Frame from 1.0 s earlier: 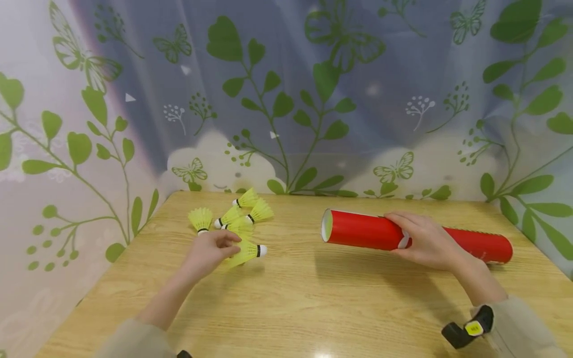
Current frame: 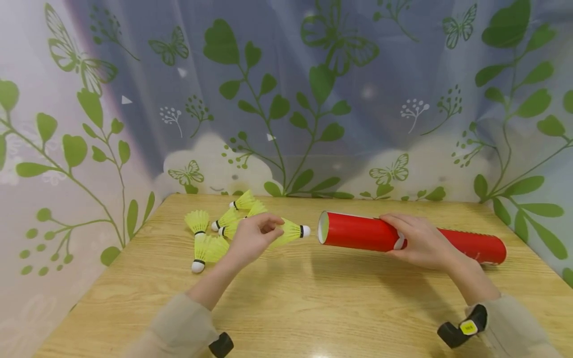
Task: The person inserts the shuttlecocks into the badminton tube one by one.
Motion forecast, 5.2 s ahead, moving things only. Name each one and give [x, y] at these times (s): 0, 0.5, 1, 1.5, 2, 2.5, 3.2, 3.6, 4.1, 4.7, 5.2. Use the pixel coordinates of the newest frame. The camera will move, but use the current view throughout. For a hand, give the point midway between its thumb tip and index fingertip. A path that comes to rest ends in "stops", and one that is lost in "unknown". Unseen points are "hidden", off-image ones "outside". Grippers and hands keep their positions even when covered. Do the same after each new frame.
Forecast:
yellow shuttlecock: [292, 232] [310, 228] [318, 229] [320, 229] [322, 228] [323, 228] hidden hidden hidden hidden hidden
left hand: [285, 226] [302, 222] [314, 222] [319, 220] [320, 228] [323, 226] [326, 227] [326, 230] [318, 229] [284, 228] [250, 229]

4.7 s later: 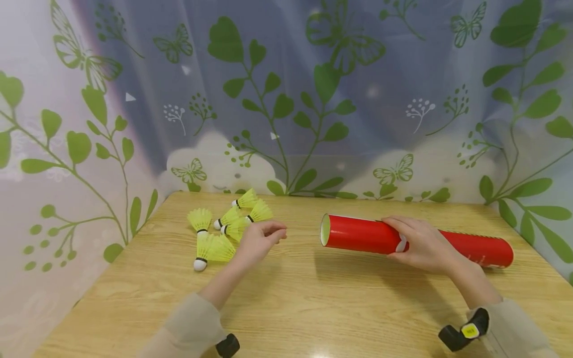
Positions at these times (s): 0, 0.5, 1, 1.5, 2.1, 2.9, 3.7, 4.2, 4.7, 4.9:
yellow shuttlecock: [224, 250] [224, 250] [224, 250] [224, 250] [231, 248] [253, 234] [290, 227] [312, 226] [319, 227] [320, 227]
left hand: [286, 227] [252, 228] [223, 229] [218, 236] [223, 242] [244, 231] [277, 225] [299, 224] [312, 228] [314, 229]

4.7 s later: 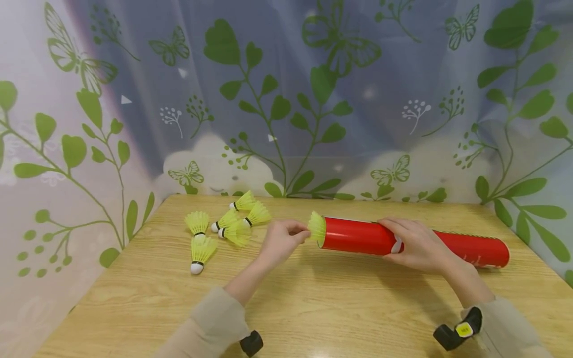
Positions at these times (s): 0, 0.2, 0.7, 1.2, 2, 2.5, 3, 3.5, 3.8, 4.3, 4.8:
left hand: [310, 230] [312, 231] [317, 231] [321, 232] [325, 234] [324, 236] [322, 234] [303, 230] [284, 226] [246, 227] [219, 224]

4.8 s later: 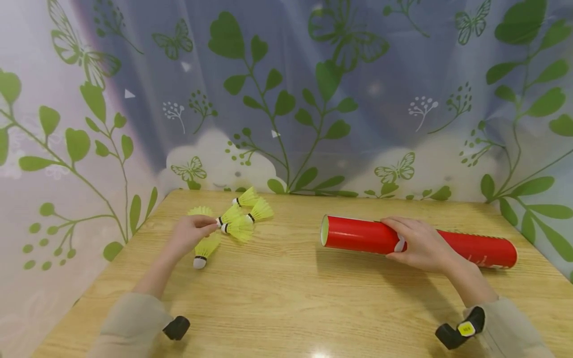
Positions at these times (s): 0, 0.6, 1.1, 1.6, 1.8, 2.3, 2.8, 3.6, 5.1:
yellow shuttlecock: [205, 250] [205, 250] [205, 249] [206, 252] [210, 255] [217, 259] [236, 252] [266, 238] [323, 225]
left hand: [222, 221] [204, 224] [207, 229] [207, 235] [210, 237] [217, 241] [232, 237] [258, 228] [311, 222]

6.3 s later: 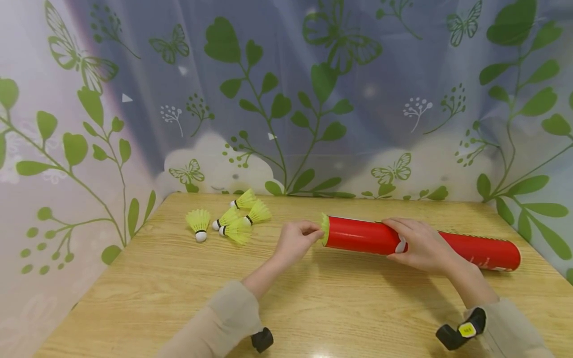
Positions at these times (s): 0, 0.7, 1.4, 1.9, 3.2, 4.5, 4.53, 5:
left hand: [322, 230] [327, 233] [327, 238] [315, 234] [220, 211] [199, 211] [200, 211] [201, 216]

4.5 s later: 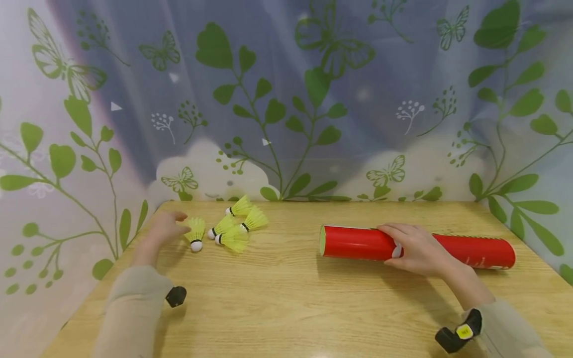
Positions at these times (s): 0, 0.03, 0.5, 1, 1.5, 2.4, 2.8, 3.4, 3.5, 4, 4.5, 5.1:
yellow shuttlecock: [195, 233] [195, 233] [196, 235] [196, 239] [194, 243] [219, 243] [239, 234] [270, 228] [273, 228] [290, 231] [303, 234] [314, 238]
left hand: [194, 219] [194, 219] [195, 224] [191, 231] [189, 238] [211, 238] [230, 232] [259, 225] [262, 225] [278, 228] [290, 231] [304, 236]

